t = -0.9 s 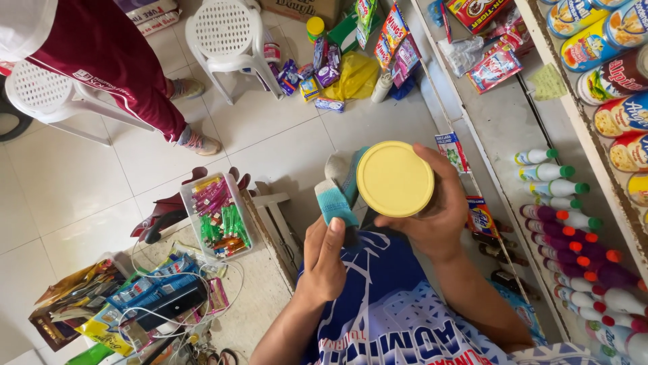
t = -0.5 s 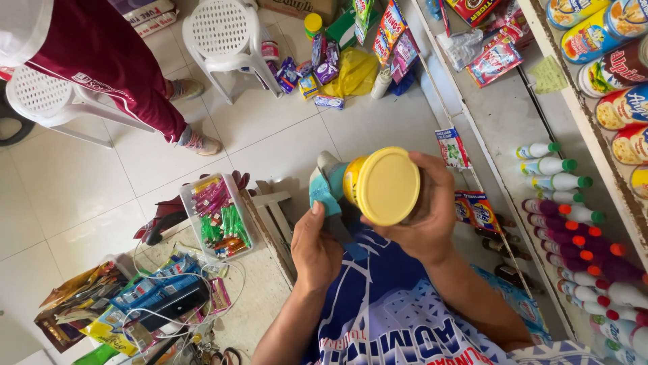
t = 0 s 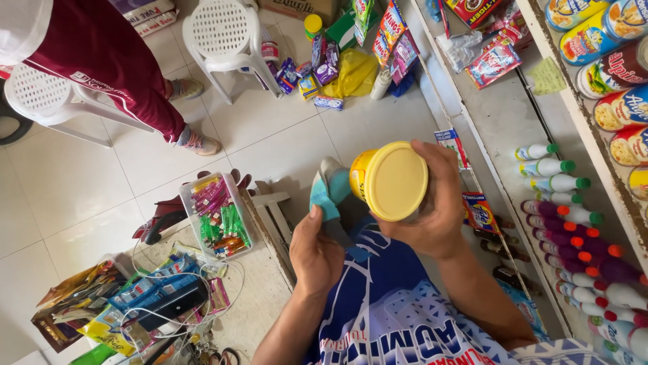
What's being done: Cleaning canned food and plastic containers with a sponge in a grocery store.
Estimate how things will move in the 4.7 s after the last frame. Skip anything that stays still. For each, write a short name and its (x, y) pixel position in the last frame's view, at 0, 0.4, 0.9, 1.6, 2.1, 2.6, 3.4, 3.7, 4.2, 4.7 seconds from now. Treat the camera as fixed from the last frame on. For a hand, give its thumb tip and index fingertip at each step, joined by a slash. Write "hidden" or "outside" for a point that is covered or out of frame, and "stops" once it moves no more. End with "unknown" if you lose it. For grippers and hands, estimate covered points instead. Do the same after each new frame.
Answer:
yellow lidded plastic tub: (391, 180) (384, 187) (382, 192) (388, 184) (385, 186) (382, 188) (365, 204) (381, 189) (391, 185) (385, 210)
teal and grey sponge cloth: (333, 203) (337, 211) (336, 212) (328, 207) (328, 209) (329, 211) (320, 203) (316, 197) (332, 207) (329, 207)
left hand: (308, 208)/(341, 209) (318, 211)/(347, 217) (314, 211)/(345, 217) (300, 211)/(335, 218) (304, 215)/(333, 218) (304, 218)/(333, 218) (301, 211)/(334, 210) (300, 214)/(331, 227) (331, 227)/(347, 242) (335, 228)/(346, 248)
right hand: (366, 213)/(417, 145) (359, 223)/(407, 151) (357, 225)/(406, 154) (362, 217)/(413, 148) (359, 224)/(410, 152) (356, 224)/(406, 152) (347, 242)/(390, 163) (356, 219)/(399, 152) (380, 230)/(415, 147) (393, 254)/(405, 159)

